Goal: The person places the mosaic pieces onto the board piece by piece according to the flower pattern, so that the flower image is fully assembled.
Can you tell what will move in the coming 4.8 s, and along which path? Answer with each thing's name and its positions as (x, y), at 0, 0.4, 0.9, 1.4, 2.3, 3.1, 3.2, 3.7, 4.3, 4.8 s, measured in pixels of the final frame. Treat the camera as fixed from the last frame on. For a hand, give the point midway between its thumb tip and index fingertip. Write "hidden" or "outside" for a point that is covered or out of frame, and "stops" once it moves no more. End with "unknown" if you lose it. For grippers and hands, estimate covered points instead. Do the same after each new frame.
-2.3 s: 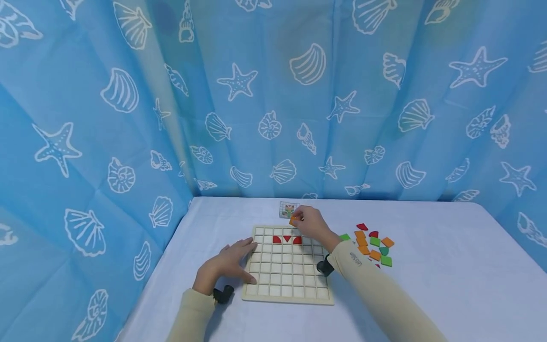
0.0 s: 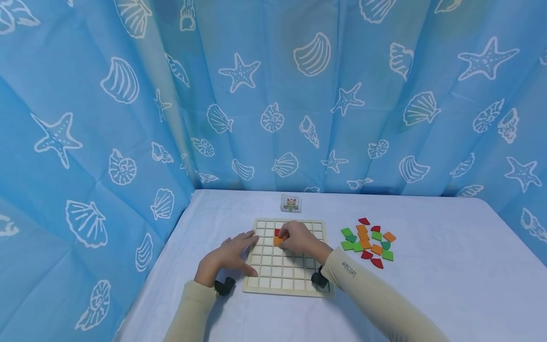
right hand: (282, 240) (282, 240) (283, 240) (284, 239) (316, 226) (353, 217) (357, 218) (377, 224) (390, 231) (386, 233)

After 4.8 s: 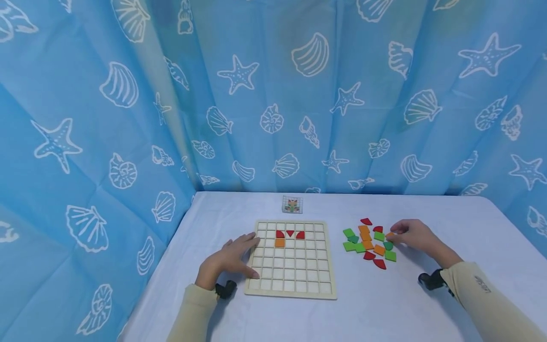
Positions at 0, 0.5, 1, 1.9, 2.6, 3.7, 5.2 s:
orange square tile: (391, 236) (393, 235) (396, 232) (397, 222) (375, 209) (340, 217) (295, 233)
right hand: (388, 233) (391, 233) (391, 230) (391, 222) (372, 209) (338, 214) (298, 229)

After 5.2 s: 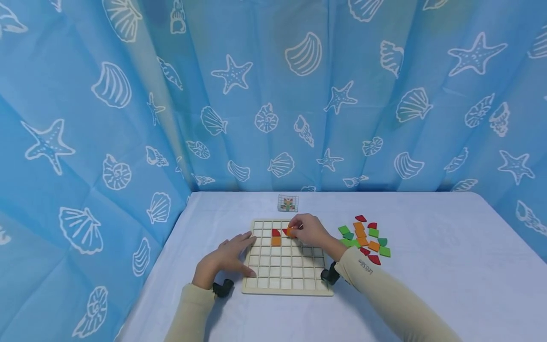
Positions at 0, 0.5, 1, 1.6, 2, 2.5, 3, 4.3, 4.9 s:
right hand: (293, 227) (290, 233) (289, 235) (289, 238) (290, 239) (290, 234) (302, 228) (347, 211) (359, 218)

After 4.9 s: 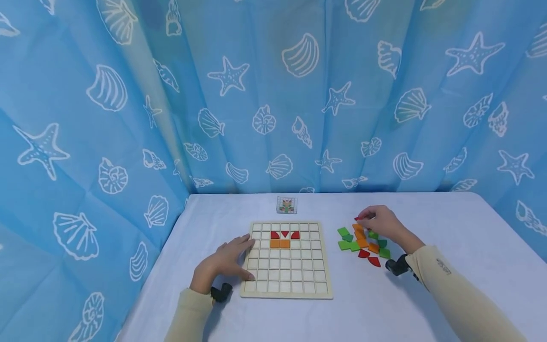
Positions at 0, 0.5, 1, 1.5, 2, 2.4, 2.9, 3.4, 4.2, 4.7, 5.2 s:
orange square tile: (358, 228) (358, 228) (358, 228) (355, 228) (355, 226) (353, 226) (354, 217) (346, 213) (325, 217) (311, 224) (302, 233)
right hand: (358, 219) (356, 222) (356, 223) (355, 225) (354, 224) (353, 222) (351, 217) (344, 211) (326, 214) (312, 220) (303, 230)

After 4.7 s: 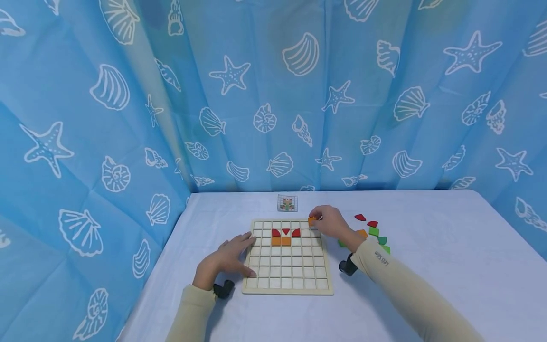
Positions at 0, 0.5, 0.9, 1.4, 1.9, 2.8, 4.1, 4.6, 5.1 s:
orange square tile: (312, 221) (302, 231) (297, 236) (296, 239) stops
right hand: (313, 218) (304, 228) (299, 233) (299, 234) (299, 238) (300, 227) (332, 219) (350, 220) (359, 231)

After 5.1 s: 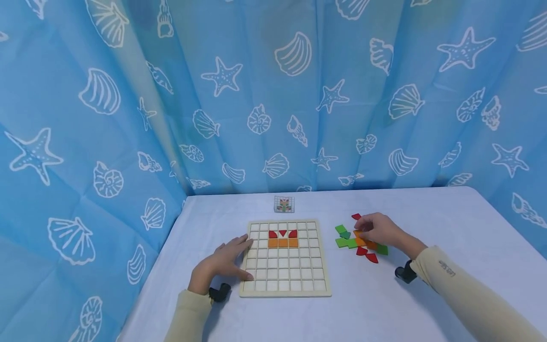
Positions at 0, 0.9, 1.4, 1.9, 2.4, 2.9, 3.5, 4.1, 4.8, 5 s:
orange square tile: (359, 234) (358, 227) (356, 222) (351, 214) (346, 210) (330, 216) (310, 219) (294, 233) (283, 247) (282, 250)
right hand: (356, 230) (356, 227) (355, 220) (349, 213) (344, 209) (329, 212) (310, 216) (294, 230) (285, 243) (285, 244)

